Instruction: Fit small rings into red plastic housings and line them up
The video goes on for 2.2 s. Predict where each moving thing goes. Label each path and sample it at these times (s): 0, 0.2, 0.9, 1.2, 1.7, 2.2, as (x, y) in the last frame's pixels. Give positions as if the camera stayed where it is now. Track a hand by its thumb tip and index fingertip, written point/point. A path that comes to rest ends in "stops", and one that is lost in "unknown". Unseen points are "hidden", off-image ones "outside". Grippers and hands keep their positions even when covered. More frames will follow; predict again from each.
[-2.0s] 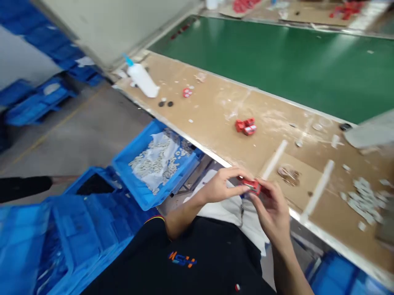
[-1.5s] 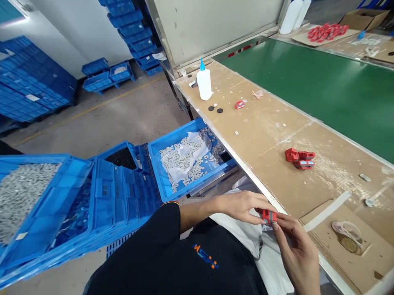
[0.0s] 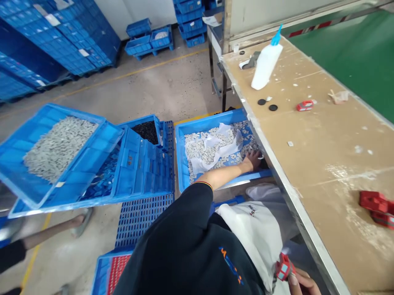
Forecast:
red toy car housing: hidden hidden (271, 268) (269, 266) (299, 283) outside
left hand: (274, 160)/(272, 156) (269, 164)/(267, 159) (253, 171)/(254, 156) (246, 169)/(248, 158) (255, 185)/(249, 183) outside

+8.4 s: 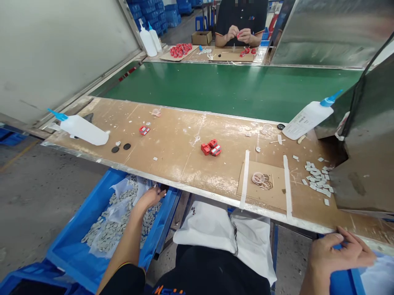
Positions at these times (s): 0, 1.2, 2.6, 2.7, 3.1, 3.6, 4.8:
red toy car housing: (206, 149) (233, 186) (241, 192) (242, 193) (240, 192) (239, 191) (243, 204)
thin applicator stick: hidden (262, 176) (258, 185) (258, 187) (262, 182) hidden hidden
left hand: (166, 193)/(162, 195) (239, 187)/(238, 178) (245, 194)/(249, 186) (245, 194)/(249, 186) (245, 194)/(249, 186) (247, 194)/(248, 187) (247, 204)/(248, 197)
right hand: (335, 232)/(332, 222) (265, 177)/(258, 177) (262, 187)/(254, 186) (262, 188)/(253, 187) (273, 184)/(265, 183) (297, 188)/(294, 182) (253, 194)/(251, 198)

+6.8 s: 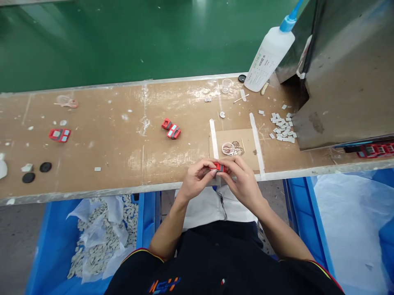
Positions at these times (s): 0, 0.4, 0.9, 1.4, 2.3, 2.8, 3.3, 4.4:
red toy car housing: (220, 167) (220, 172) (216, 172) (215, 173) (227, 176) (368, 158) hidden hidden
red toy car housing: (174, 133) (174, 133) (174, 133) (174, 133) (174, 133) (174, 133) (175, 134) (199, 161)
left hand: (216, 172)/(216, 171) (217, 176)/(216, 175) (220, 180)/(221, 167) (219, 179)/(222, 170) (217, 180)/(219, 168) (188, 157)/(187, 149) (177, 138)/(177, 129) (203, 164)/(203, 152)
right hand: (220, 171)/(213, 162) (220, 174)/(214, 169) (222, 176)/(219, 174) (219, 176)/(219, 176) (233, 183)/(230, 175) (359, 154)/(366, 157) (322, 176)/(329, 172) (236, 146)/(230, 149)

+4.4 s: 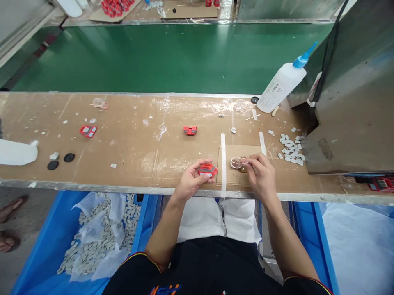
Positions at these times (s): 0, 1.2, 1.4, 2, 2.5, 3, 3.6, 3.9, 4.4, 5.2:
red toy car housing: (207, 171) (217, 178) (217, 178) (217, 177) (217, 179) (216, 180) (219, 186) (219, 190) (216, 187) (225, 186)
thin applicator stick: (242, 163) (228, 174) (224, 174) (243, 162) hidden hidden hidden hidden hidden hidden
small gray plastic insert: hidden hidden hidden hidden hidden hidden (240, 183) (223, 185) (221, 188) hidden
left hand: (212, 174)/(212, 163) (221, 182)/(222, 175) (221, 182)/(222, 175) (220, 184)/(220, 176) (220, 185)/(220, 177) (221, 186)/(219, 178) (220, 189)/(224, 176) (220, 192)/(220, 186) (218, 190)/(220, 186) (221, 188)/(221, 188)
right hand: (244, 161)/(238, 163) (229, 175)/(221, 176) (229, 175)/(221, 177) (245, 163)/(240, 163) (280, 156)/(276, 155) (270, 154)/(264, 154) (243, 179)/(242, 181) (225, 183)/(223, 187) (224, 190)/(218, 189) (223, 189)/(220, 183)

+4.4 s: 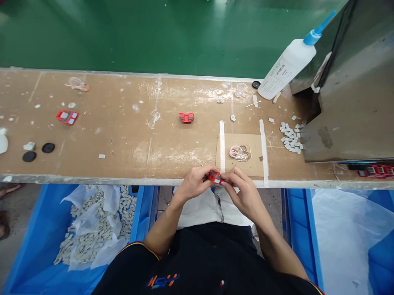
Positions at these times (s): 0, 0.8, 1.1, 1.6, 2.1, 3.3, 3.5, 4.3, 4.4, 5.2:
red toy car housing: (215, 177) (224, 175) (219, 174) (219, 176) (332, 191) hidden hidden hidden hidden hidden
red toy car housing: (187, 118) (187, 118) (187, 118) (187, 118) (187, 118) (204, 156) (209, 165) (212, 167) stops
thin applicator stick: hidden hidden hidden hidden hidden (241, 154) (237, 151) (247, 156) (236, 161) (221, 164)
left hand: (217, 180)/(219, 176) (220, 177)/(220, 178) (221, 182)/(223, 169) (221, 183)/(224, 174) (192, 125)/(188, 112) (213, 164)/(209, 148) (217, 172)/(213, 161) (217, 171)/(216, 164) stops
right hand: (224, 180)/(218, 179) (223, 179)/(219, 173) (226, 178)/(223, 173) (224, 180)/(224, 183) (332, 193)/(326, 193) (242, 155)/(238, 154) (239, 150)/(233, 152) (250, 154)/(243, 154) (240, 159)/(234, 158) (225, 164)/(218, 165)

